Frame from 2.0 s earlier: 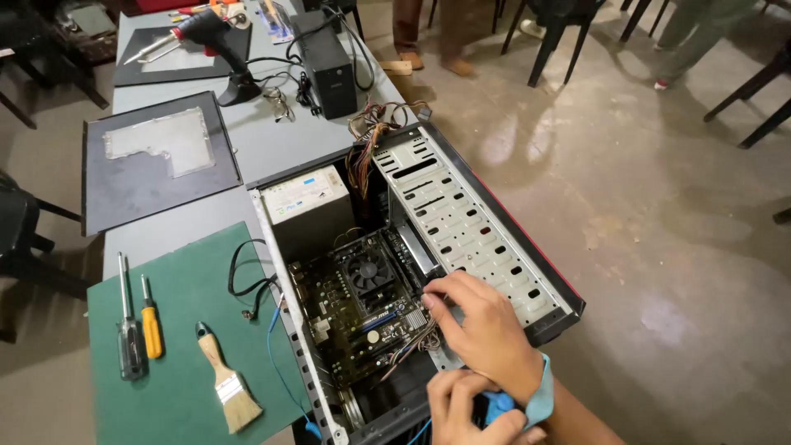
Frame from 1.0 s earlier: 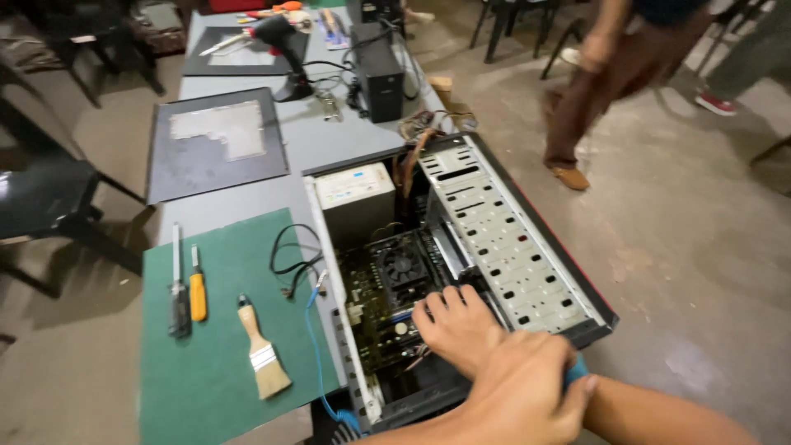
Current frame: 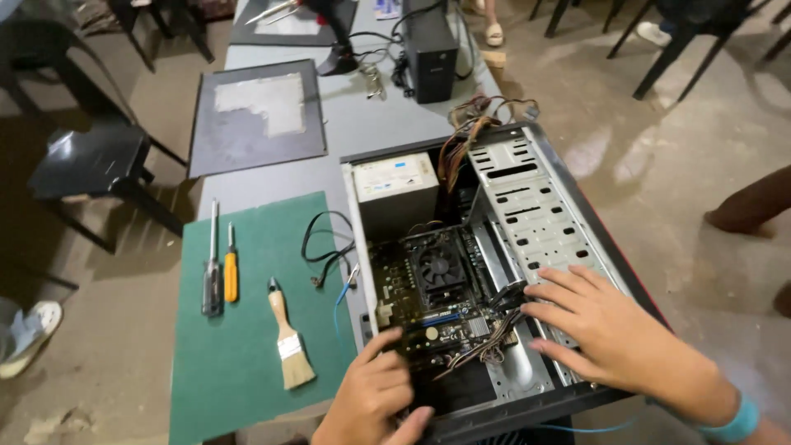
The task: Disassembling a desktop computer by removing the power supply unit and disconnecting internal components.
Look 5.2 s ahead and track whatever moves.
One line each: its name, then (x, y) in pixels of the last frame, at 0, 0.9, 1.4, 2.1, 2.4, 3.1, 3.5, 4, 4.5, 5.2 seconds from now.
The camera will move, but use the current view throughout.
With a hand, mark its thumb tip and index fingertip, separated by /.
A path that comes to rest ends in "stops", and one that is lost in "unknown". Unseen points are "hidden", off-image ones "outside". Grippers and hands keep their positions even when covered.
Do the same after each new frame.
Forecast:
left hand: (433, 401)/(399, 414) (404, 281)/(401, 288) (442, 224)/(429, 225) (409, 270)/(417, 277) (409, 241)/(398, 240) (401, 219)/(400, 177) (346, 185)/(352, 195) (252, 234)/(245, 232) (246, 285)/(207, 276) (188, 278)/(170, 277)
right hand: (531, 349)/(525, 313) (497, 319)/(492, 279) (475, 271)/(481, 268) (445, 282)/(440, 252) (454, 292)/(453, 261) (472, 190)/(475, 175) (434, 193)/(435, 166) (423, 201)/(418, 169) stops

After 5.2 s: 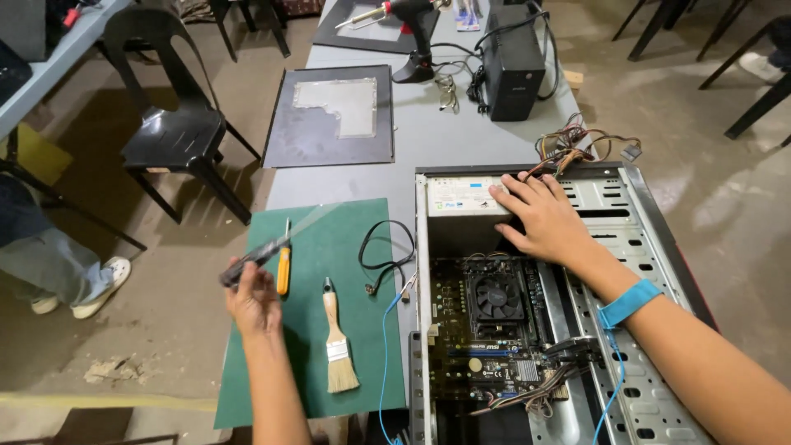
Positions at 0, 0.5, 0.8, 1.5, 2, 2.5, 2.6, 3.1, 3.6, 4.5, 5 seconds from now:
long screwdriver with clear black handle: (272, 247) (300, 240) (215, 254) (321, 219) (318, 220) (317, 214) (320, 215) (328, 217) (321, 213) (319, 212) (319, 202)
left hand: (254, 264)/(237, 261) (245, 232)/(266, 230) (173, 223)/(186, 233) (290, 207)/(299, 210) (290, 209)/(299, 210) (260, 207)/(247, 206) (270, 208)/(258, 205) (268, 217)/(268, 212) (264, 216)/(257, 200) (263, 199)/(257, 196) (251, 179)/(263, 182)
right hand: (495, 228)/(492, 191) (496, 227)/(491, 191) (496, 228)/(490, 187) (422, 189)/(419, 182) (399, 217)/(407, 220) (402, 218)/(415, 219) (401, 219)/(414, 219) (399, 221)/(411, 221) (395, 219)/(408, 221) stops

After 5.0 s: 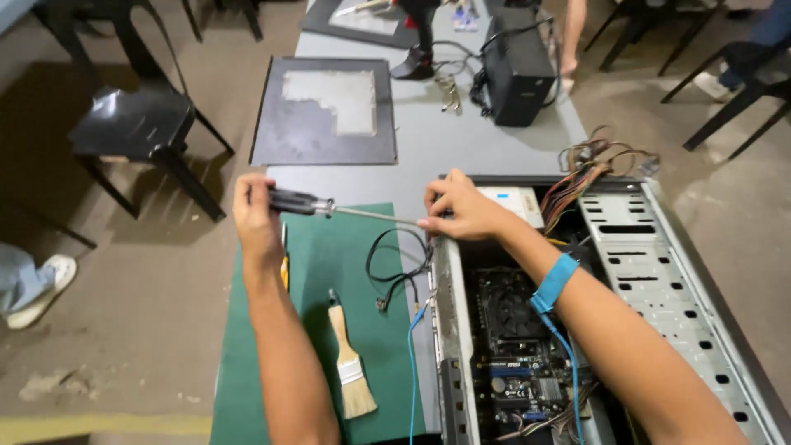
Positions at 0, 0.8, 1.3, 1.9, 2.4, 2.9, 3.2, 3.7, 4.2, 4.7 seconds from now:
long screwdriver with clear black handle: (336, 209) (336, 214) (337, 235) (336, 238) (334, 231) (334, 226) (337, 220) (336, 206) (300, 211) (343, 199)
left hand: (257, 180)/(269, 183) (269, 170)/(284, 174) (236, 208)/(275, 218) (263, 249)/(240, 225) (268, 225)/(242, 208) (289, 203)/(244, 203) (290, 211)/(250, 198) (299, 191)/(262, 181) (254, 201)/(230, 216) (302, 181)/(271, 192)
right hand: (417, 226)/(437, 232) (415, 224)/(428, 230) (417, 229)/(432, 233) (414, 222)/(425, 230) (415, 222)/(426, 230) (416, 236)/(426, 230) (430, 236)/(438, 235) (428, 219)/(439, 222) (433, 175)/(435, 172) (429, 186)/(427, 184)

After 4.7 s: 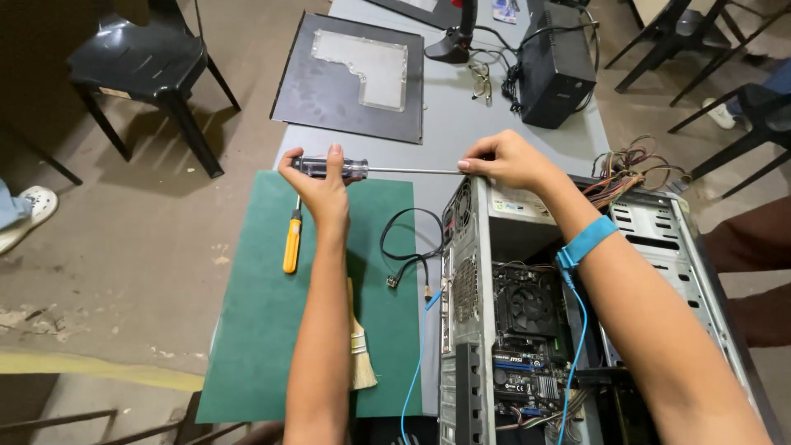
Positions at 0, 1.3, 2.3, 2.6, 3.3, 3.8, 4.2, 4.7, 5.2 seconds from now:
long screwdriver with clear black handle: (372, 169) (374, 163) (370, 150) (371, 159) (373, 163) stops
left hand: (334, 143)/(299, 150) (313, 150)/(292, 131) (302, 116)/(295, 107) (304, 118)/(314, 135) (312, 149)/(299, 126) (315, 141)/(304, 126) (321, 154)/(309, 128) (320, 147)/(307, 129) (331, 166)/(310, 133)

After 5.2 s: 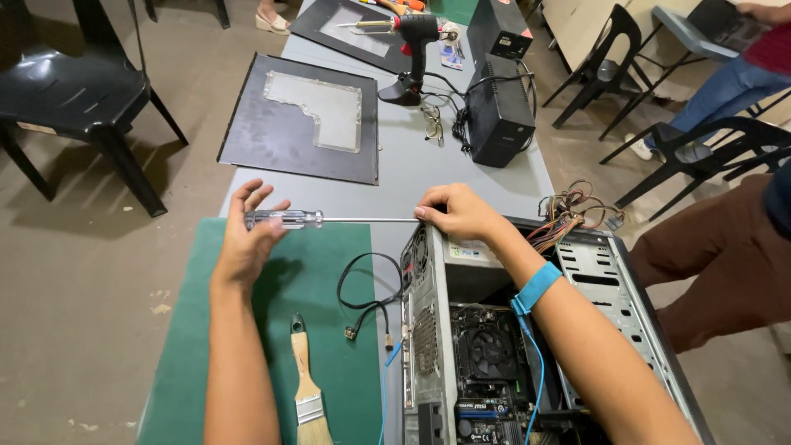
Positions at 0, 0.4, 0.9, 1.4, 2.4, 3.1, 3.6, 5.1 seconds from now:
long screwdriver with clear black handle: (326, 219) (327, 215) (326, 213) (284, 214) (365, 239) (383, 265) (607, 338) (682, 295)
black SATA cable: (370, 293) (370, 293) (370, 293) (370, 293) (370, 293) (370, 293) (370, 293) (359, 210)
left hand: (279, 220)/(256, 184) (285, 223)/(262, 179) (278, 204)/(263, 187) (230, 196)/(215, 198) (335, 241)/(375, 227) (349, 237)/(348, 243) (316, 237)/(323, 234) (343, 188)/(337, 174)
right hand: (418, 211)/(416, 217) (416, 216)/(415, 219) (418, 222)/(417, 225) (417, 221)/(426, 223) (368, 219)/(376, 234) (387, 257)/(369, 243) (606, 356)/(570, 335) (656, 319)/(675, 266)

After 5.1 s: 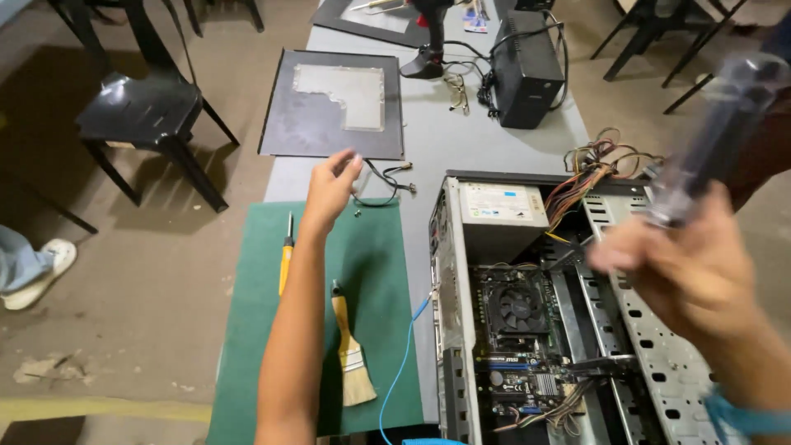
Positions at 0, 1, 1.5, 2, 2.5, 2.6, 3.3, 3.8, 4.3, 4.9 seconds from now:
long screwdriver with clear black handle: (667, 216) (356, 232) (353, 241) (351, 249) stops
left hand: (360, 160)/(355, 150) (295, 209)/(300, 195) (297, 231)/(298, 213) (291, 240)/(297, 227) (289, 245)/(297, 236) stops
right hand: (644, 243)/(658, 188) (353, 234)/(347, 222) (370, 250)/(351, 233) (371, 256)/(351, 239) (368, 255)/(352, 245) (368, 257)/(354, 246) (369, 257)/(362, 250) (375, 259)/(363, 249) (369, 262)/(371, 249) (336, 266)/(337, 243)

